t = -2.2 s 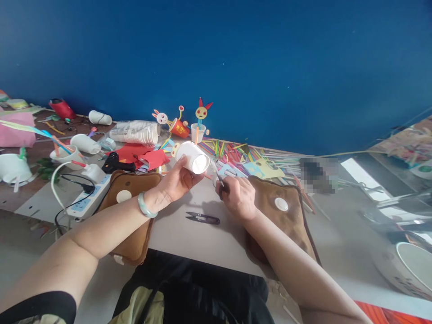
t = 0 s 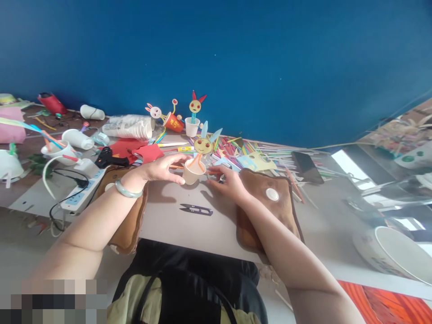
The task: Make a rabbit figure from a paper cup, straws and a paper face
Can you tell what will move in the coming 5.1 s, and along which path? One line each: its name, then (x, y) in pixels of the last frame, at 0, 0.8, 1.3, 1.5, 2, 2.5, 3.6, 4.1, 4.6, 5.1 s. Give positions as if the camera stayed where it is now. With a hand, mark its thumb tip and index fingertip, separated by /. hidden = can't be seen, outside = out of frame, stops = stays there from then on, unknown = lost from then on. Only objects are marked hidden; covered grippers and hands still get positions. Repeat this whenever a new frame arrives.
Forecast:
left hand: (183, 183)/(193, 159) (185, 181)/(191, 163) (190, 185)/(192, 162) (182, 183)/(187, 158) (175, 184)/(184, 164) (163, 131)/(172, 147) (189, 165)/(188, 155) (191, 163)/(194, 155) (193, 166)/(196, 163) (193, 166)/(195, 165)
right hand: (208, 180)/(208, 169) (205, 181)/(208, 166) (206, 180)/(209, 163) (208, 180)/(211, 161) (201, 186)/(216, 153) (207, 181)/(221, 153) (219, 169)/(223, 158) (191, 156)/(196, 152) (188, 153)/(195, 160) (188, 155)/(190, 158)

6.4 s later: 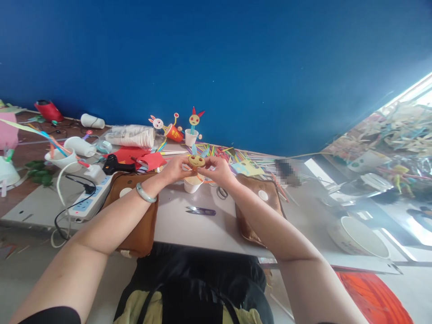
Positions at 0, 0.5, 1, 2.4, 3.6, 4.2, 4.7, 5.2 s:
left hand: (199, 173)/(198, 170) (197, 174)/(195, 171) (199, 176)/(198, 169) (200, 171)/(200, 169) (190, 189)/(195, 174) (190, 189)/(193, 176) stops

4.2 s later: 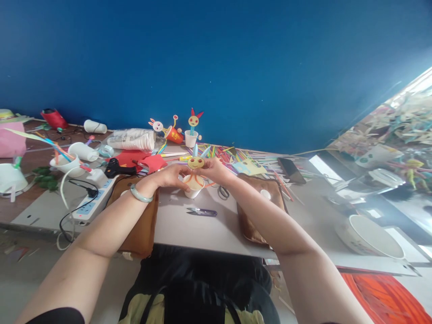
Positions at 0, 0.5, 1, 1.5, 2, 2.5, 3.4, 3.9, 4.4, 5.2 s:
paper cup rabbit with yellow face and blue ears: (193, 184) (194, 184) (193, 183) (193, 177) stops
white glue stick: hidden hidden hidden hidden (169, 177) (169, 177) (169, 177) (167, 176) (168, 179) (196, 215)
left hand: (190, 190)/(193, 177) (191, 191)/(194, 179) (191, 189)/(193, 179) (191, 185)/(193, 173) (186, 158)/(186, 162) (161, 167)/(164, 168) (160, 168)/(165, 168) (160, 168)/(165, 169) (161, 168)/(164, 169) (161, 158)/(162, 158)
right hand: (191, 171)/(191, 170) (192, 173)/(194, 173) (193, 169)/(193, 170) (213, 165)/(214, 160) (222, 180)/(222, 176) (181, 226)/(178, 222) (185, 217)/(184, 215) (177, 191)/(175, 175) (175, 189)/(175, 181) (205, 211)/(205, 210)

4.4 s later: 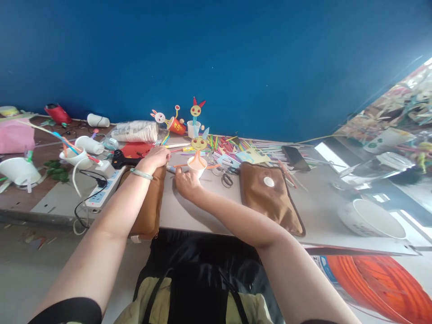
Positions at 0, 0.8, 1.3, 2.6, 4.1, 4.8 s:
white glue stick: (173, 169) (201, 202) (237, 184) (234, 167) (239, 179) (233, 183)
left hand: (166, 159)/(168, 161) (166, 148)/(166, 148) (225, 187)/(222, 182) (227, 186)/(221, 185) (224, 183)/(222, 188) (224, 183)/(223, 190)
right hand: (180, 179)/(180, 172) (210, 198)/(210, 197) (242, 175)/(238, 173) (235, 181)/(233, 174) (238, 181)/(235, 176) (231, 187)/(229, 183)

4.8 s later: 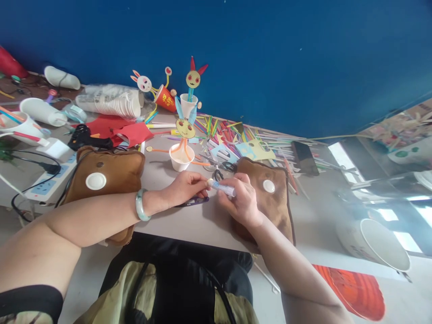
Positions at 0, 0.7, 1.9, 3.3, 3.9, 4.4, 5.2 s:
white glue stick: (222, 187) (217, 180) (211, 179) (210, 181) (215, 195) stops
small yellow paper circle: (210, 184) (220, 192) (221, 194) (220, 200) (220, 219) stops
left hand: (213, 183)/(210, 190) (217, 190)/(218, 196) (216, 192)/(223, 197) (216, 197)/(219, 201) (214, 215)/(220, 219) stops
right hand: (220, 190)/(217, 185) (217, 188)/(224, 184) (219, 191)/(213, 198) (222, 194)/(217, 186) (222, 192)/(222, 191) stops

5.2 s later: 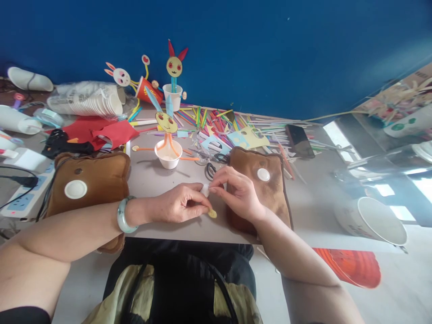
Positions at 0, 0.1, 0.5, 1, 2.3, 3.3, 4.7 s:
small yellow paper circle: (213, 213) (213, 213) (212, 214) (212, 217) (212, 212) (211, 224) (211, 216)
left hand: (208, 211)/(212, 213) (209, 211)/(212, 212) (206, 211)/(212, 213) (207, 213)/(213, 216) (206, 209)/(212, 212) (207, 218)/(211, 222) (205, 212)/(211, 215)
right hand: (210, 188)/(211, 189) (210, 188)/(211, 190) (215, 182)/(218, 187) (213, 188)/(215, 188) (234, 186)/(234, 188) (213, 193)/(215, 195) (211, 191)/(210, 193)

